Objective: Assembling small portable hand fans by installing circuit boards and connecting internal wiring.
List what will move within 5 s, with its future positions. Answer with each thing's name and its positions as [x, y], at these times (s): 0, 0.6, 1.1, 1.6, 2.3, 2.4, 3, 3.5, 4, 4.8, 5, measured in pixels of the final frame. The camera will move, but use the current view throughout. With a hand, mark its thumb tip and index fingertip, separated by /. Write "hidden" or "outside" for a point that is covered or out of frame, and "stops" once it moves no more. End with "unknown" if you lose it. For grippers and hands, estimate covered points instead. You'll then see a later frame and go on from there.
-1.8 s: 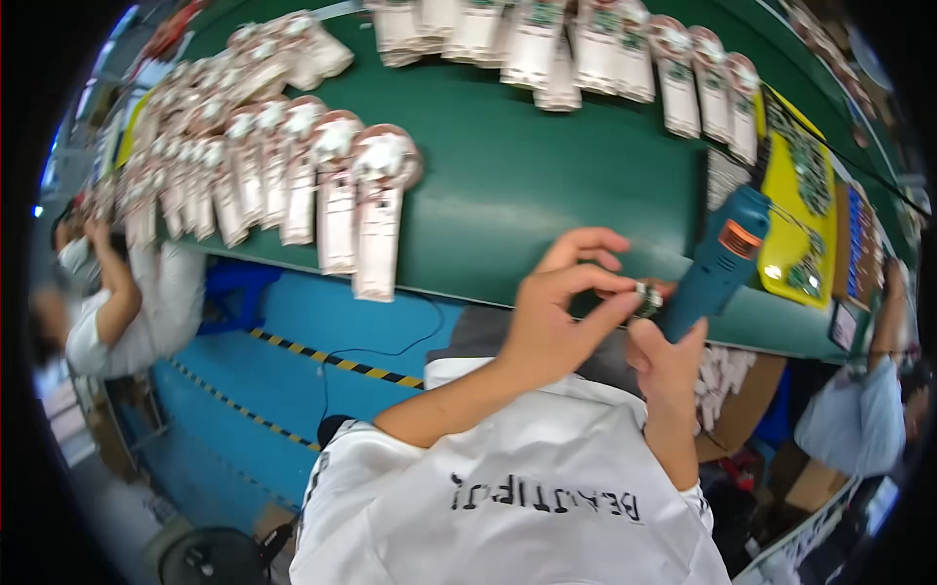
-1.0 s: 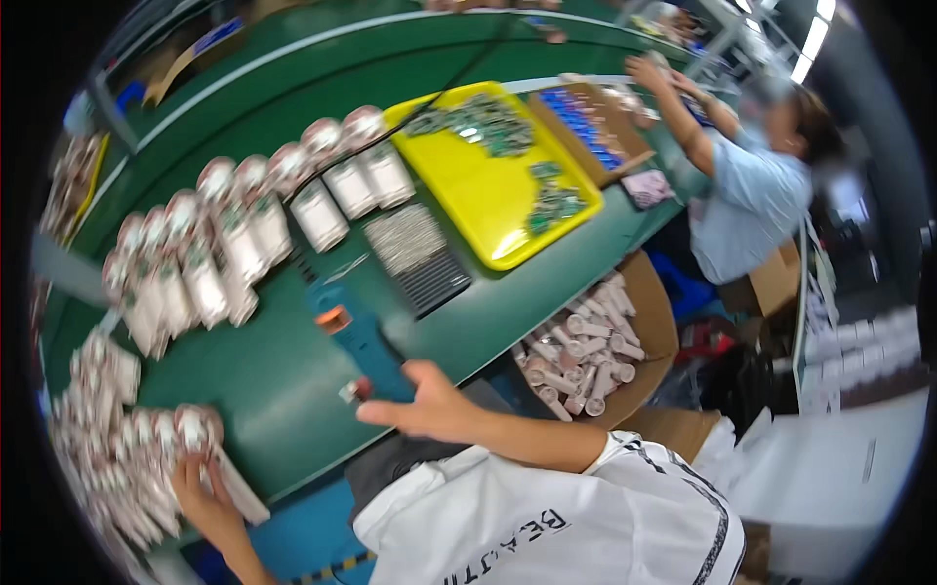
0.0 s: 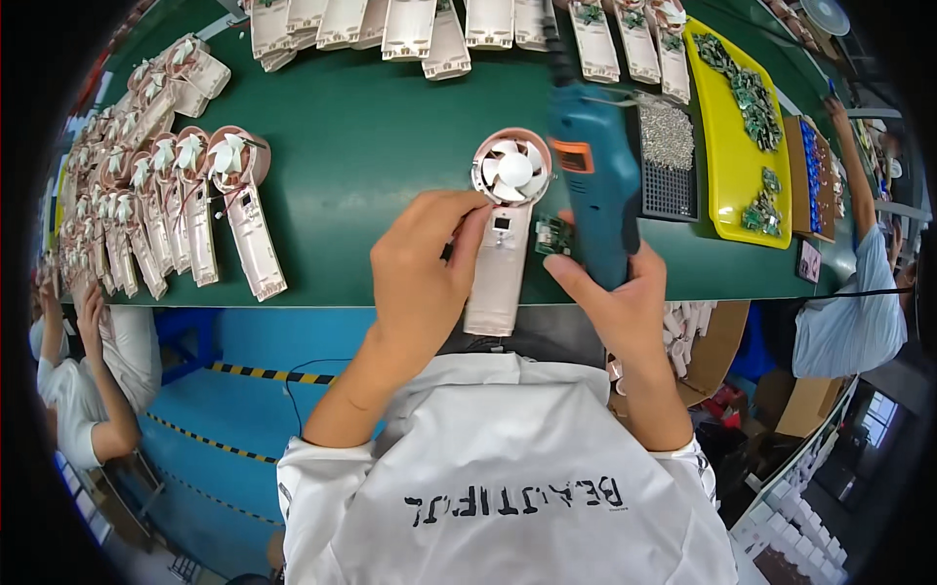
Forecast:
teal electric screwdriver: [596, 183] [552, 185] [556, 159] [544, 162] [824, 231] [820, 231] [813, 239] [812, 221] [815, 245] [788, 214] [794, 204]
pink hand fan housing: [504, 227] [510, 240] [517, 238] [510, 238] [561, 214] [578, 210] [568, 209] [571, 208] [587, 210] [594, 210] [582, 213]
small green circuit board: [553, 235] [517, 232] [517, 233] [511, 235] [563, 212] [580, 206] [571, 205] [574, 205] [589, 208] [603, 210] [601, 211]
left hand: [481, 212]/[480, 197] [487, 214]/[481, 202] [497, 220]/[483, 210] [497, 234]/[491, 216] [557, 228]/[561, 194] [573, 225]/[578, 191] [564, 225]/[568, 190] [567, 222]/[569, 188] [594, 230]/[588, 191] [592, 216]/[597, 193] [569, 217]/[573, 198]
right hand: [554, 261]/[570, 225] [535, 254]/[554, 218] [532, 227]/[545, 222] [522, 229]/[535, 230] [845, 294]/[794, 200] [839, 283]/[788, 201] [818, 291]/[769, 211] [823, 268]/[776, 200] [845, 294]/[804, 223] [816, 292]/[736, 190] [794, 265]/[697, 178]

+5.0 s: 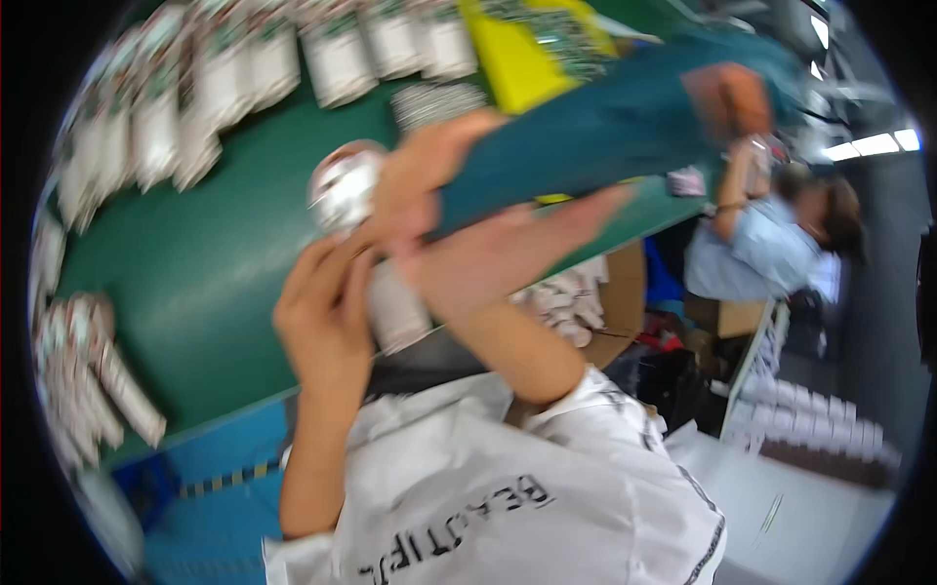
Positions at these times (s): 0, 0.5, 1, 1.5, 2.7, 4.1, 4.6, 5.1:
teal electric screwdriver: [600, 135] [597, 159] [605, 244] [618, 211] [469, 157] [516, 154] [523, 160] [509, 147]
pink hand fan housing: [373, 246] [385, 250] [379, 255] [381, 253] [380, 233] [370, 124] [318, 27] [273, 28]
small green circuit board: [385, 239] [385, 244] [379, 253] [383, 250] [380, 231] [373, 116] [318, 60] [271, 16]
left hand: [360, 257]/[357, 235] [386, 264]/[373, 233] [395, 272]/[378, 232] [390, 264]/[380, 224] [395, 256]/[379, 215] [385, 138]/[368, 98] [301, 36]/[310, 10] [104, 393]/[75, 366]
right hand: [635, 208]/[435, 171] [646, 220]/[457, 177] [658, 307]/[469, 234] [658, 293]/[488, 216] [427, 238]/[417, 217] [458, 205]/[451, 197] [468, 209]/[460, 205] [464, 204]/[453, 195]

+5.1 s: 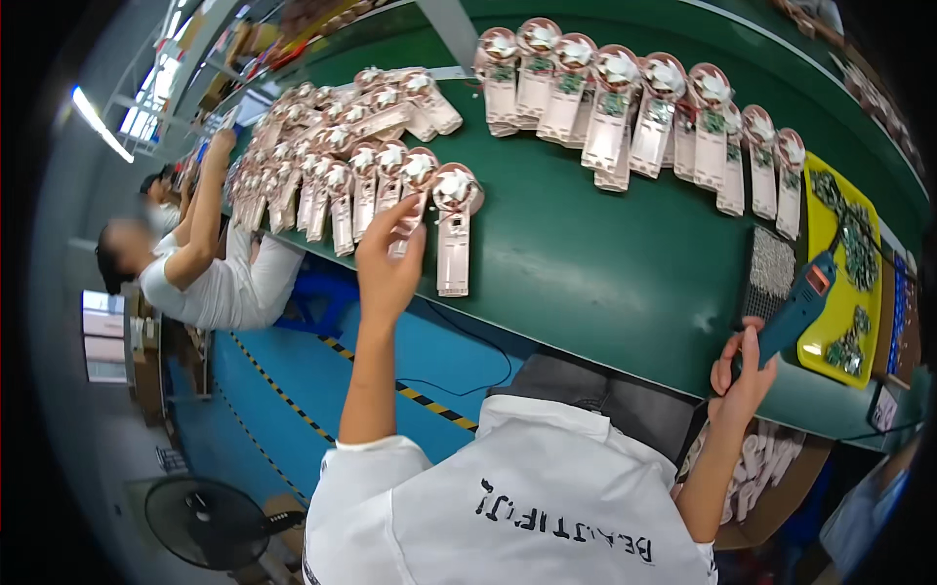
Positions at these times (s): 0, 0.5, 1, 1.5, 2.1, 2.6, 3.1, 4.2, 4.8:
teal electric screwdriver: [795, 310] [832, 302] [863, 273] [783, 343] [721, 339] [722, 343] [734, 324] [755, 296] [645, 243]
pink hand fan housing: [455, 224] [452, 225] [607, 265] [630, 271] [630, 271] [630, 271] [630, 271] [645, 282] [637, 282]
small green circuit board: hidden hidden hidden [702, 355] [656, 366] [651, 377] [668, 357] [704, 330] [641, 282]
left hand: [430, 226]/[425, 190] [449, 204]/[449, 196] [611, 258]/[609, 250] [671, 357]/[679, 304] [640, 365]/[645, 326] [631, 372]/[626, 336] [605, 286]/[624, 242] [647, 280]/[647, 271] [628, 263]/[620, 258]
right hand: [752, 331]/[748, 322] [789, 325]/[788, 326] [848, 313]/[862, 317] [692, 373]/[715, 345] [651, 385]/[662, 358] [646, 392]/[655, 362] [662, 378]/[671, 350] [695, 344]/[710, 328] [651, 298]/[666, 268]

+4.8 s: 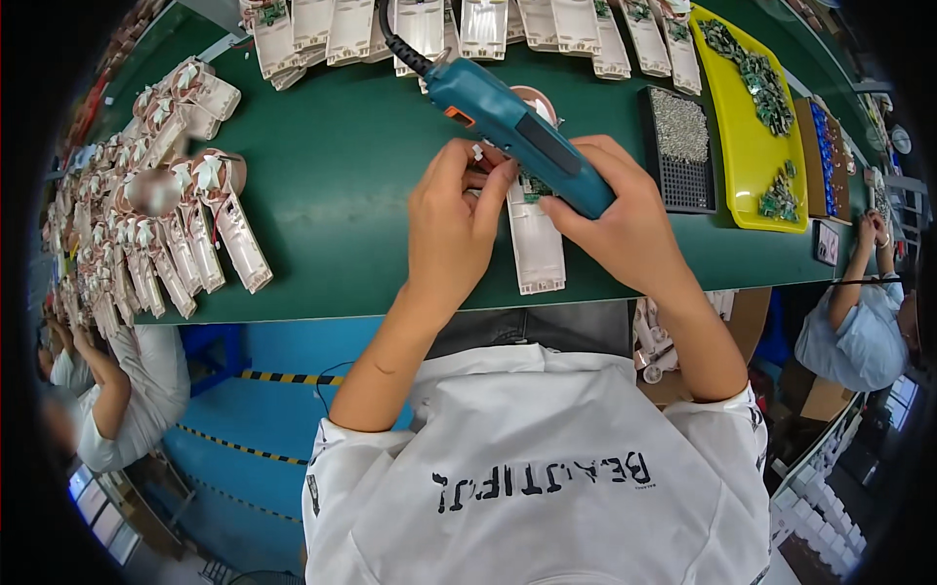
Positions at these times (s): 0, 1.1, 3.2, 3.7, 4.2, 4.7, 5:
teal electric screwdriver: [523, 136] [553, 110] [840, 257] [806, 220] [734, 171] [687, 168] [715, 147]
pink hand fan housing: [533, 193] [528, 184] [623, 200] [621, 198] [624, 208] [621, 212] [644, 187]
small green circuit board: [533, 186] [529, 185] [622, 198] [623, 195] [626, 209] [622, 211] [645, 184]
left hand: [508, 168]/[495, 165] [508, 174]/[498, 170] [616, 213]/[621, 181] [617, 215]/[623, 181] [619, 226]/[626, 187] [620, 232]/[623, 190] [642, 203]/[647, 163]
right hand: [553, 201]/[560, 158] [540, 183]/[555, 185] [839, 311]/[786, 215] [809, 273]/[715, 183] [703, 217]/[666, 200] [639, 223]/[625, 209] [662, 194]/[653, 187]

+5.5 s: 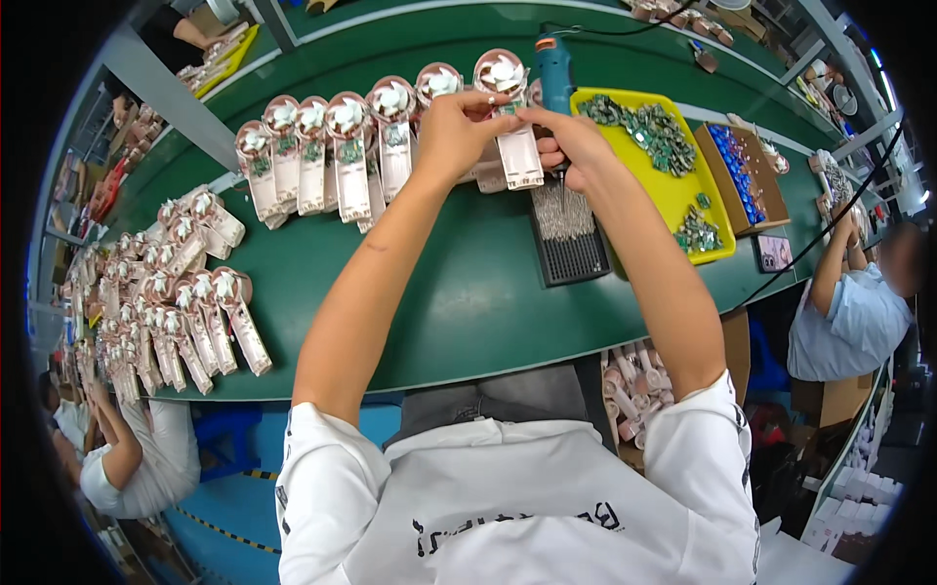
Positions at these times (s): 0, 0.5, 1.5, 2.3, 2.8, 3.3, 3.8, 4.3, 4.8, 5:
teal electric screwdriver: [555, 80] [554, 75] [696, 122] [705, 207] [636, 285] [592, 296] [559, 284] [552, 323] [577, 302] [578, 307]
pink hand fan housing: [240, 317] [240, 317] [345, 318] [439, 281] stops
small green circuit board: hidden hidden hidden [653, 265] [550, 348] [525, 345] [526, 339] [518, 365] stops
left hand: [514, 121]/[505, 103] [380, 209]/[365, 172] [333, 327]/[330, 304] [459, 339]/[447, 302] [507, 354]/[503, 307] [512, 361]/[505, 341] [518, 353]/[513, 333] [504, 369]/[500, 356] [511, 378]/[510, 365] [509, 376]/[510, 361]
right hand: [520, 109]/[528, 120] [523, 102]/[542, 112] [674, 165]/[682, 161] [645, 279]/[664, 259] [539, 373]/[570, 334] [529, 360]/[540, 333] [544, 343]/[538, 364] [520, 392]/[521, 350] [529, 385]/[524, 357] [528, 385]/[527, 356]

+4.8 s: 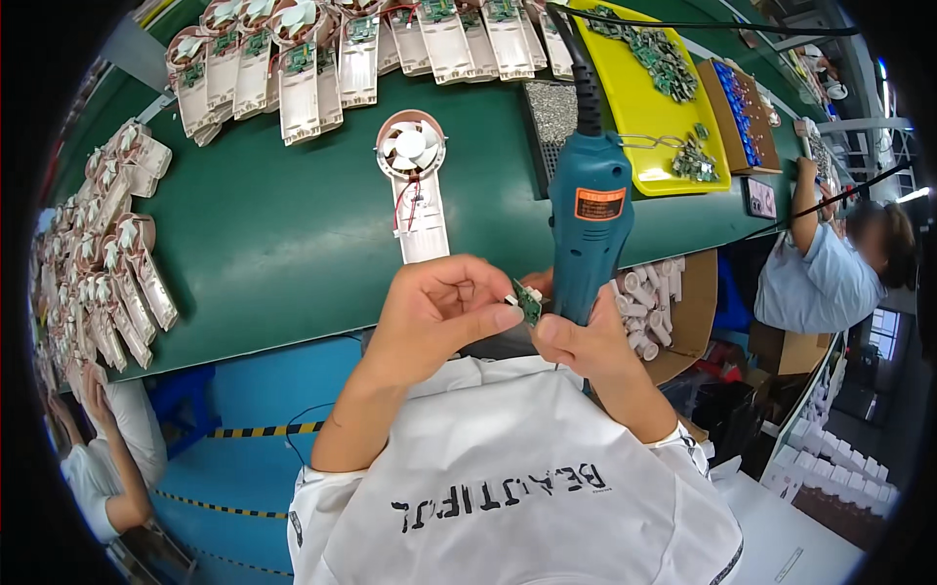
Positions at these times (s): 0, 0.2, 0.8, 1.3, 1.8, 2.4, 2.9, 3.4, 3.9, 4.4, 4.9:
teal electric screwdriver: [589, 224] [588, 229] [594, 237] [586, 228] [587, 209] [562, 152] [432, 157] [466, 123] [451, 125] [435, 129] [765, 152]
pink hand fan housing: [417, 190] [417, 190] [417, 190] [417, 190] [417, 190] [422, 206] stops
small green circuit board: [526, 303] [523, 301] [518, 285] [513, 278] [507, 268] [501, 223] [434, 204] [430, 203] [431, 207] [422, 207] [430, 207]
left hand: [510, 314]/[509, 299] [509, 313]/[509, 294] [498, 283]/[496, 280] [497, 278]/[496, 279] [491, 283]/[472, 250] [409, 208]/[409, 193] [406, 195]/[399, 192] [409, 194]/[405, 183] [409, 202]/[406, 193] [431, 220]/[422, 189] [435, 227]/[431, 194]
right hand: [533, 323]/[520, 287] [530, 323]/[523, 285] [515, 309]/[519, 269] [514, 305]/[513, 274] [511, 288]/[508, 259] [508, 246]/[500, 209] [448, 223]/[456, 183] [448, 195]/[470, 181] [441, 199]/[456, 195] [433, 195]/[446, 190] [797, 220]/[699, 144]

